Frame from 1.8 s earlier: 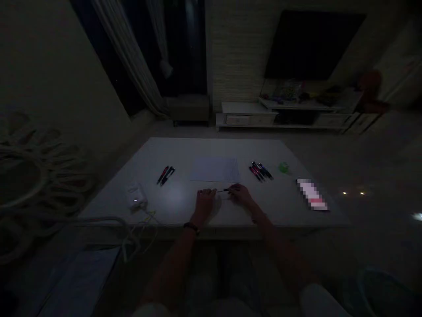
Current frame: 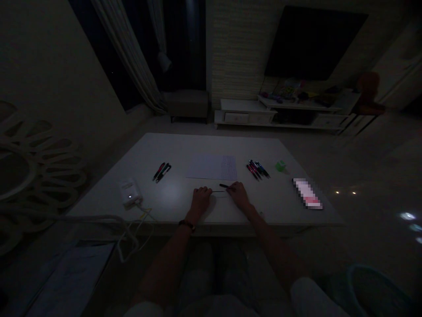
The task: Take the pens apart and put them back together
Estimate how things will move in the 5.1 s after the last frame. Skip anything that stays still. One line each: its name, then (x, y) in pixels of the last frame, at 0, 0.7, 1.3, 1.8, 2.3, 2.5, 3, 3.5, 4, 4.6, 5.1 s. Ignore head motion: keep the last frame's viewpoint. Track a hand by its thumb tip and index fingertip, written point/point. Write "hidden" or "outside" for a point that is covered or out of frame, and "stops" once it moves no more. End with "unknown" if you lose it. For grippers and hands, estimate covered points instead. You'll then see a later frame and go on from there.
pale pen barrel with black clip: hidden hidden (202, 192) (207, 191) (205, 186) (205, 188) (206, 192) (207, 193) (212, 195) (213, 198) (214, 194)
left hand: (208, 195)/(211, 194) (211, 195)/(213, 195) (192, 195)/(193, 188) (203, 195)/(204, 188) (203, 187)/(203, 186) (204, 188)/(203, 188) (207, 192)/(207, 191) (209, 193)/(210, 192) (213, 195)/(214, 193) (213, 198)/(217, 196) (214, 196)/(217, 195)
right hand: (229, 188)/(228, 190) (234, 197)/(233, 197) (262, 205)/(262, 197) (255, 208)/(256, 199) (232, 192)/(234, 192) (233, 193)/(233, 193) (228, 195)/(226, 193) (228, 193)/(226, 193) (226, 192)/(223, 192) (225, 192)/(221, 189) (224, 194)/(221, 188)

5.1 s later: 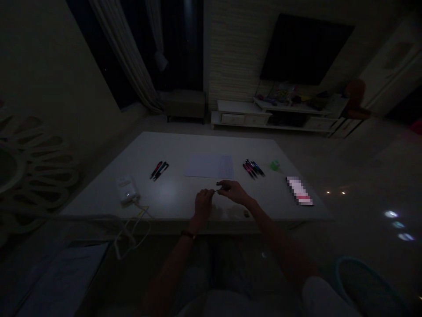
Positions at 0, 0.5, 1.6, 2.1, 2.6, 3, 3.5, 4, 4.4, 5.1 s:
pale pen barrel with black clip: (212, 192) (199, 188) (206, 189) (206, 189) (206, 189) (206, 189) (205, 189) (208, 188) (210, 189) (213, 192)
thin ink refill: (216, 190) (201, 184) (209, 184) (209, 183) (209, 184) (209, 185) (208, 184) (212, 185) (214, 185) hidden
left hand: (212, 194)/(214, 193) (200, 190)/(203, 189) (205, 191)/(207, 189) (205, 191)/(208, 190) (205, 191)/(208, 190) (205, 191)/(208, 190) (204, 190)/(208, 190) (207, 191)/(210, 190) (209, 191)/(211, 190) (214, 194)/(215, 192)
right hand: (222, 191)/(219, 185) (224, 190)/(223, 189) (213, 179)/(213, 180) (213, 179)/(213, 180) (213, 180)/(213, 180) (212, 182)/(211, 182) (217, 185)/(217, 182) (228, 183)/(229, 182) (227, 183)/(227, 181) (225, 188)/(225, 187)

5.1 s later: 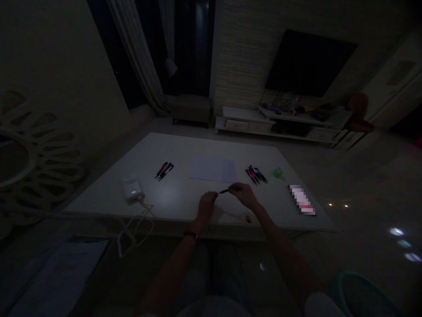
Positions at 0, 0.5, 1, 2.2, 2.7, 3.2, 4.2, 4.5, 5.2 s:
black pen grip section: (224, 191) (225, 196) (226, 198) stops
left hand: (216, 196)/(217, 195) (220, 201)/(221, 196) (221, 202)/(221, 197) (222, 203)/(223, 199) stops
right hand: (229, 191)/(228, 190) (227, 195)/(228, 198) (226, 197)/(229, 200) (230, 193)/(233, 204) stops

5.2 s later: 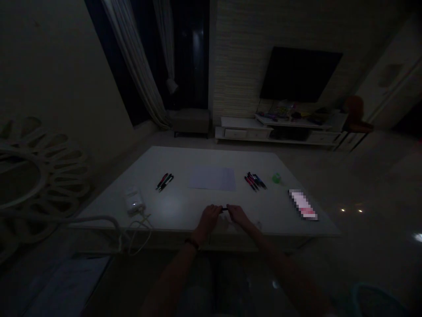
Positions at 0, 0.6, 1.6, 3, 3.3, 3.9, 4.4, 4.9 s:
pale pen barrel with black clip: hidden (240, 193) (250, 176) (233, 175) (232, 176) (236, 172) (263, 172) hidden
black pen grip section: (225, 209) (230, 199) (237, 184) (226, 178) (226, 180) (230, 180) hidden hidden
left hand: (220, 212)/(222, 210) (221, 201)/(225, 206) (208, 196)/(207, 191) (207, 196)/(207, 189) (208, 196)/(208, 190) (207, 196)/(208, 189) (207, 196)/(207, 189) (203, 194)/(202, 188)

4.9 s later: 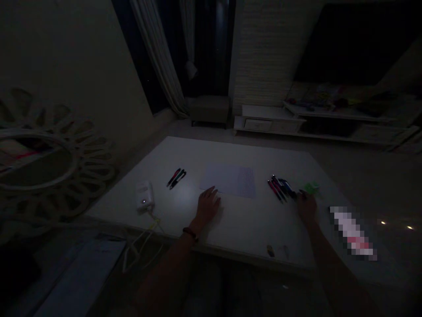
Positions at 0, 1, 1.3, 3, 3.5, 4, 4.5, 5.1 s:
pale pen barrel with black clip: (181, 176) (206, 176) (217, 191) (233, 208) stops
black pen grip section: (174, 184) (212, 189) (231, 205) hidden (241, 207) (241, 208) (241, 207) (254, 207)
left hand: (216, 197)/(216, 190) (214, 192)/(214, 196) (236, 208)/(234, 209) (230, 210)/(233, 210) (232, 211)/(235, 209) (231, 211)/(235, 208) (231, 211)/(234, 208) (231, 209)/(235, 202)
right hand: (299, 193)/(299, 191) (257, 209)/(250, 217) (243, 205)/(237, 219) unknown

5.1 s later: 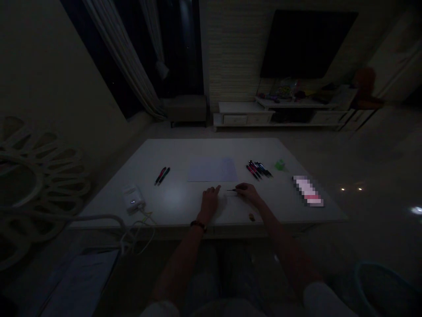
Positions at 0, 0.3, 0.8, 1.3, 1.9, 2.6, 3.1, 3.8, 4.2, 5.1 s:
pale pen barrel with black clip: (220, 192) (220, 193) hidden hidden hidden hidden (213, 202) stops
thin ink refill: (229, 190) (224, 192) (225, 191) (224, 192) (222, 192) (226, 194) (227, 194) (228, 195) (224, 197) (221, 201)
right hand: (235, 190)/(236, 188) (231, 192)/(231, 190) (235, 185)/(235, 184) (232, 192)/(232, 192) (237, 191)/(237, 191) (252, 195)/(250, 194) (276, 213)/(277, 204) (235, 200)/(234, 198) (229, 195)/(229, 196) (228, 196)/(228, 199)

